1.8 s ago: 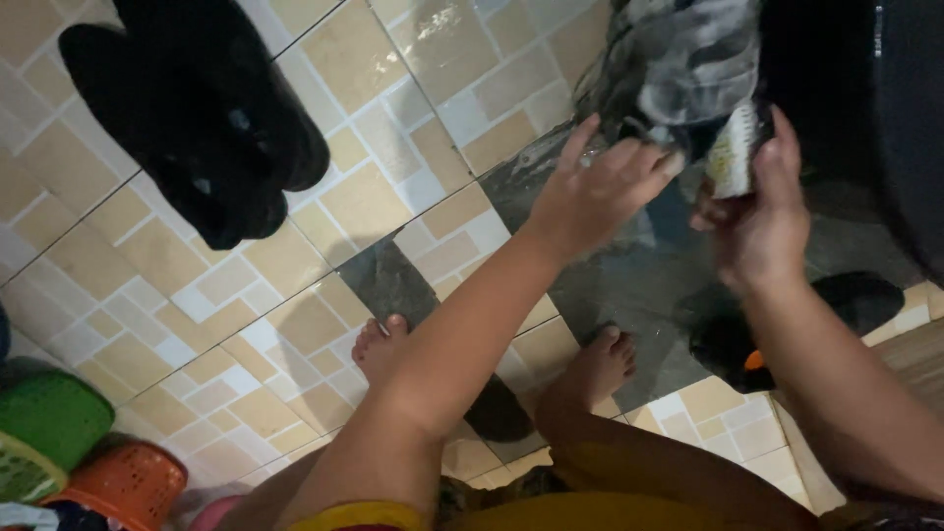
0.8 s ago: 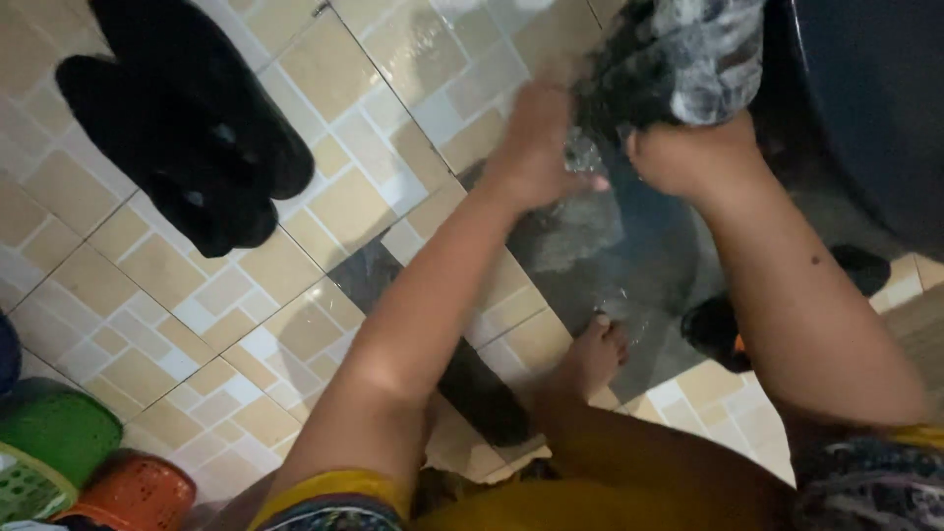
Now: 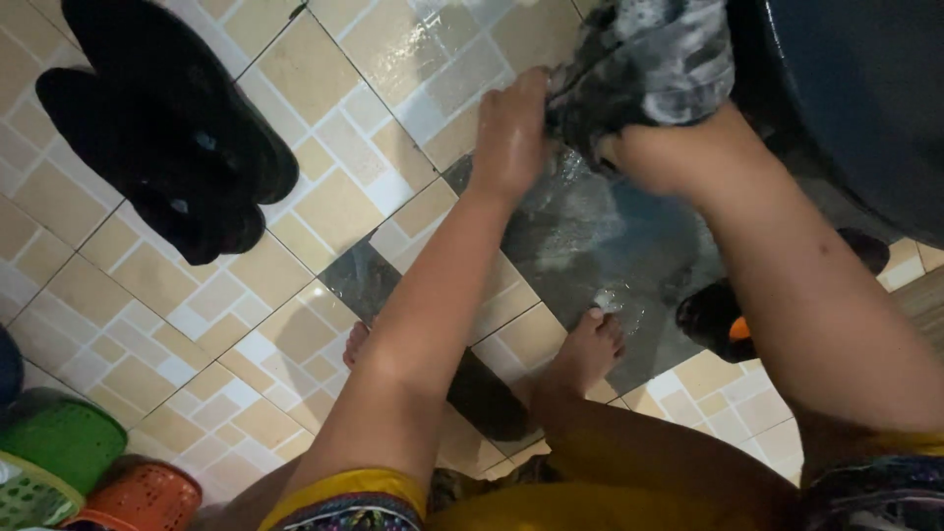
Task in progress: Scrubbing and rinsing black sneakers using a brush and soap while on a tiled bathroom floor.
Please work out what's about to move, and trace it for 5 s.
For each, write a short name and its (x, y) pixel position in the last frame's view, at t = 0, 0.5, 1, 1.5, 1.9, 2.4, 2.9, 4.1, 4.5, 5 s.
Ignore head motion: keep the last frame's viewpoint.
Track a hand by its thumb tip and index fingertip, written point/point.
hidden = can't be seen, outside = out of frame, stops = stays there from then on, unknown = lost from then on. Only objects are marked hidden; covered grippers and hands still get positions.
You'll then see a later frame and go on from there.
soapy black sneaker with orange insole: (643, 74) (536, 98) (545, 118) (541, 125) (513, 67) (487, 83) (484, 79) (545, 105) (580, 131) (715, 240)
black scrub brush with white bristles: hidden (603, 115) (593, 147) (594, 174) (564, 113) (558, 60) (567, 26) (642, 167) (694, 211) (783, 269)
left hand: (541, 136)/(547, 72) (536, 159)/(495, 90) (532, 108)/(552, 68) (538, 131)/(548, 94) (514, 83)/(485, 97) (498, 98)/(482, 99) (495, 104)/(497, 113) (500, 165)/(483, 125) (562, 194)/(546, 178) (704, 277)/(689, 262)
right hand: (610, 143)/(621, 116) (598, 151)/(606, 94) (596, 169)/(598, 134) (588, 186)/(618, 146) (574, 155)/(585, 104) (544, 97)/(563, 44) (550, 43)/(572, 6) (637, 196)/(627, 179) (686, 241)/(682, 217) (764, 282)/(771, 269)

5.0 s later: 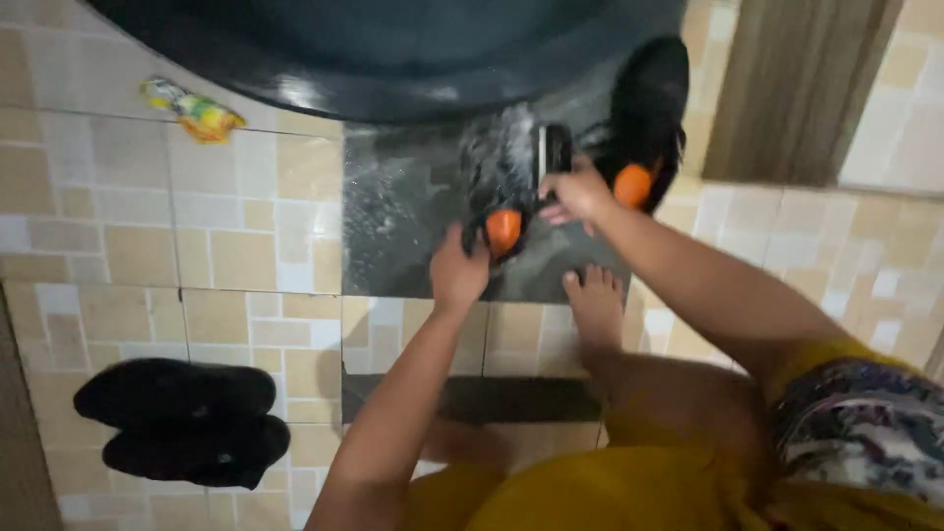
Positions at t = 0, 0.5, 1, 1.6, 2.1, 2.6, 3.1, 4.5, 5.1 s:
soapy black sneaker with orange insole: (499, 180) (579, 83) (578, 81) (385, 369) stops
black scrub brush with white bristles: (552, 159) (596, 141) (635, 140) (559, 164) (328, 264) (204, 325) (211, 286) (107, 286) (107, 286)
all-black sneaker: (177, 391) (177, 391) (177, 391) (177, 391) (177, 391) (69, 435) (100, 391) (79, 307) outside
left hand: (476, 236)/(462, 232) (524, 167)/(514, 156) (534, 186)/(521, 152) (487, 207)/(471, 185) (139, 446)/(139, 431) (113, 453)/(94, 466) (188, 399)/(165, 387) (263, 315)/(231, 285) (195, 163)/(183, 138)
right hand: (540, 187)/(552, 164) (588, 167)/(606, 153) (623, 154)/(633, 157) (555, 194)/(575, 164) (325, 274)/(342, 276) (195, 349)/(242, 338) (209, 321)/(246, 275) outside outside

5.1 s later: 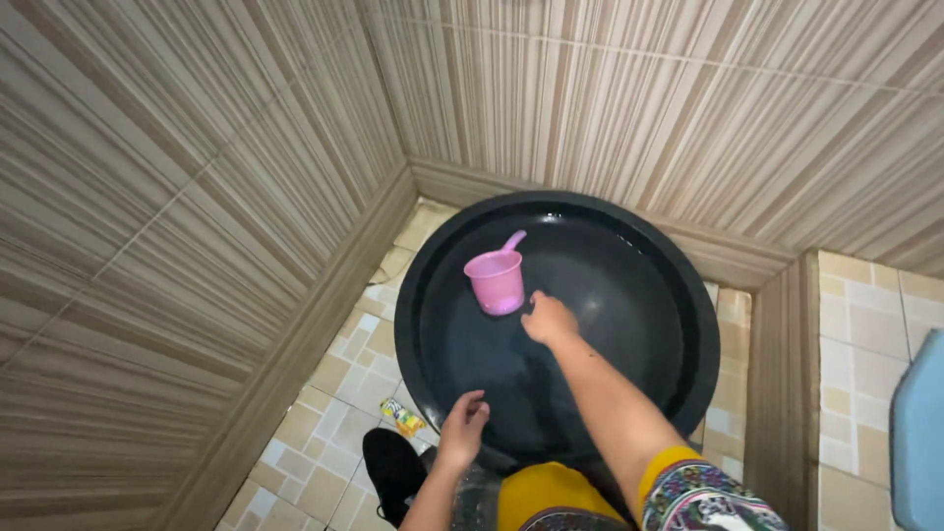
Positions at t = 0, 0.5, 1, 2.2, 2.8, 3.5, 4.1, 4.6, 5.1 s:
all-black sneaker: (394, 469) (394, 469) (394, 469) (394, 469) (390, 482) (367, 515) outside (362, 524) (376, 499)
pink plastic water dipper: (497, 279) (497, 279) (541, 273) (531, 292) (483, 322) (358, 437) (344, 482) (349, 462) (367, 428)
left hand: (486, 403)/(481, 389) (475, 401)/(474, 391) (443, 453)/(446, 438) (419, 498)/(420, 482) (431, 503)/(425, 492) outside (392, 525)/(389, 515) (404, 507)/(392, 508) (404, 515)/(398, 508)
right hand: (524, 316)/(532, 298) (516, 306)/(522, 274) (528, 303)/(532, 283) (543, 318)/(559, 325) (496, 320)/(495, 329) (408, 446)/(414, 470) (410, 501)/(424, 501) (412, 480)/(426, 478) (424, 448)/(436, 439)

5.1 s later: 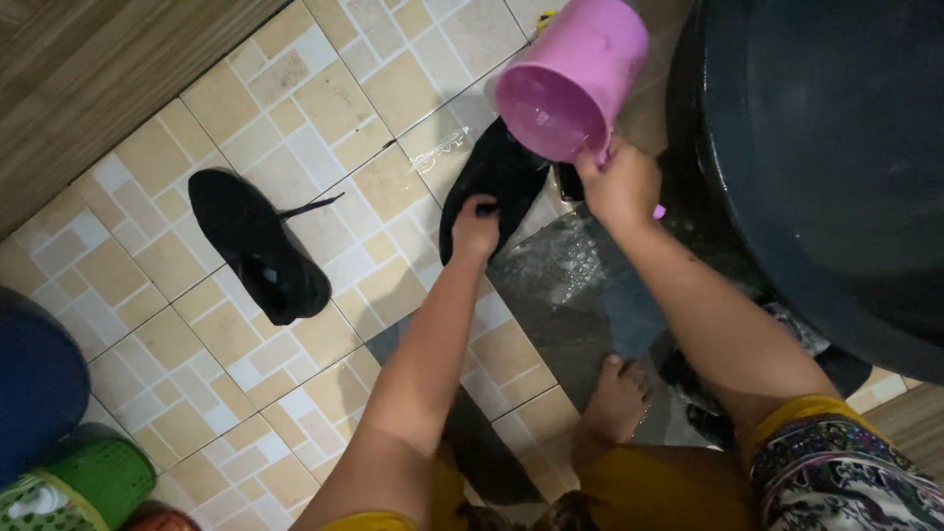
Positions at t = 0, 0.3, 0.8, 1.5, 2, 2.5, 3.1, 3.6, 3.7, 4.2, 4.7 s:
all-black sneaker: (499, 180) (494, 208) (508, 194) (514, 173) (634, 234) (634, 234) (634, 234) (548, 199) (534, 201) (508, 214) (481, 236)
pink plastic water dipper: (571, 81) (521, 117) (538, 88) (638, 43) (912, 96) (894, 110) outside (672, 71) (627, 81) (546, 126) (508, 144)
left hand: (492, 208)/(484, 198) (482, 191)/(481, 188) (492, 197)/(487, 204) (492, 194)/(495, 190) (698, 202)/(705, 191) (695, 200)/(702, 193) (619, 191)/(621, 189) (481, 217)/(477, 218) (484, 218)/(480, 213) (498, 225)/(502, 207) (486, 193)/(488, 178)
right hand: (577, 151)/(593, 149) (540, 183)/(557, 186) (557, 167)/(577, 155) (604, 138)/(616, 139) (856, 152)/(857, 156) (850, 162)/(848, 159) (870, 90)/(837, 130) (618, 139)/(603, 164) (589, 151)/(583, 178) (555, 197)/(569, 206) (537, 216)/(563, 214)

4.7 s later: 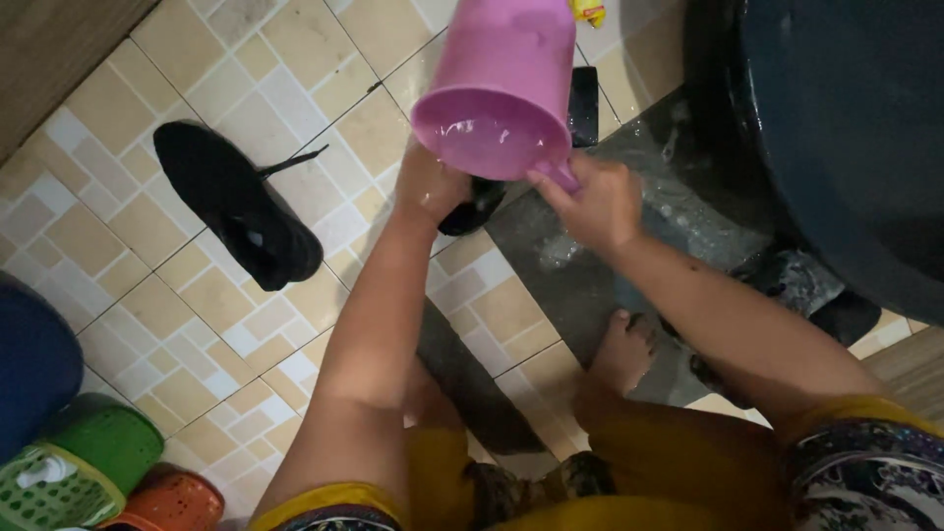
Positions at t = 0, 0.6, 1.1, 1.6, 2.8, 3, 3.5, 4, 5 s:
all-black sneaker: (475, 199) (472, 174) (478, 181) (462, 143) (507, 105) (511, 102) (521, 108) (561, 95) (446, 98)
pink plastic water dipper: (499, 91) (515, 82) (515, 82) (588, 36) (815, 13) (833, 15) (854, 41) stops
left hand: (475, 150)/(477, 133) (480, 204)/(481, 202) (469, 170)/(465, 165) (409, 144)/(440, 143) (441, 132)/(476, 123) (446, 129)/(481, 121) (440, 123)/(485, 112) (515, 155)/(504, 145) (496, 215)/(484, 193)
right hand: (533, 174)/(561, 170) (550, 166)/(582, 166) (549, 168)/(567, 162) (581, 106)/(594, 98) (786, 99)/(821, 37) (789, 89)/(812, 48) (691, 43)/(708, 24) (513, 112)/(539, 68) (591, 19)/(616, 5)

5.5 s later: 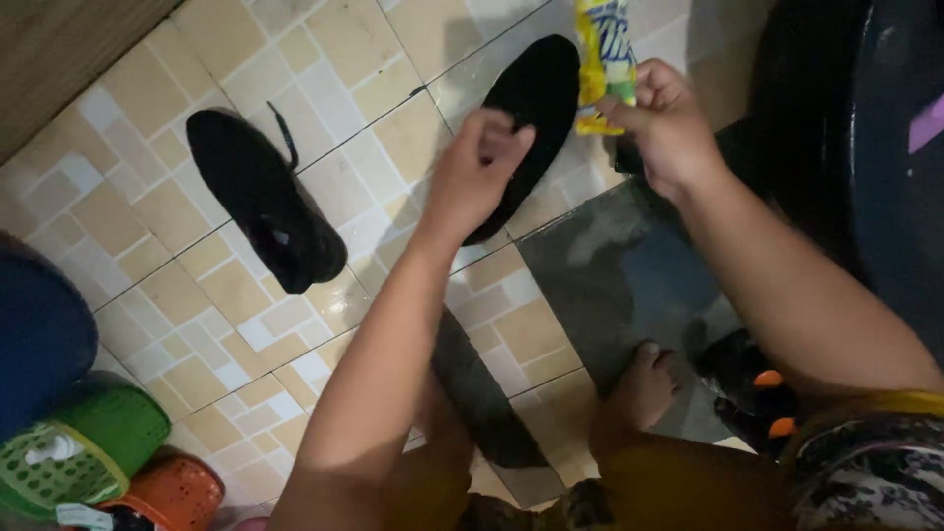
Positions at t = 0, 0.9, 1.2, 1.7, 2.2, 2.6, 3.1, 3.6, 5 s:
all-black sneaker: (528, 125) (528, 125) (528, 125) (528, 125) (528, 125) (528, 125) (500, 125) (477, 130) (454, 130)
yellow soap sachet: (605, 62) (575, 115) (539, 111) (553, 120) (577, 115) (595, 134) (581, 140) (555, 101) (527, 92)
left hand: (529, 142)/(506, 130) (549, 164)/(553, 121) (541, 151)/(539, 106) (562, 177)/(549, 117) (562, 166)/(547, 113) (568, 182)/(558, 154) (508, 199)/(487, 147) (512, 205)/(485, 149) (514, 209)/(485, 149)
right hand: (605, 101)/(617, 88) (532, 155)/(525, 116) (547, 153)/(551, 112) (549, 157)/(552, 144) (550, 166)/(552, 123) (540, 143)/(531, 127) (551, 84)/(556, 112) (571, 39)/(574, 92) (528, 60)/(521, 56)

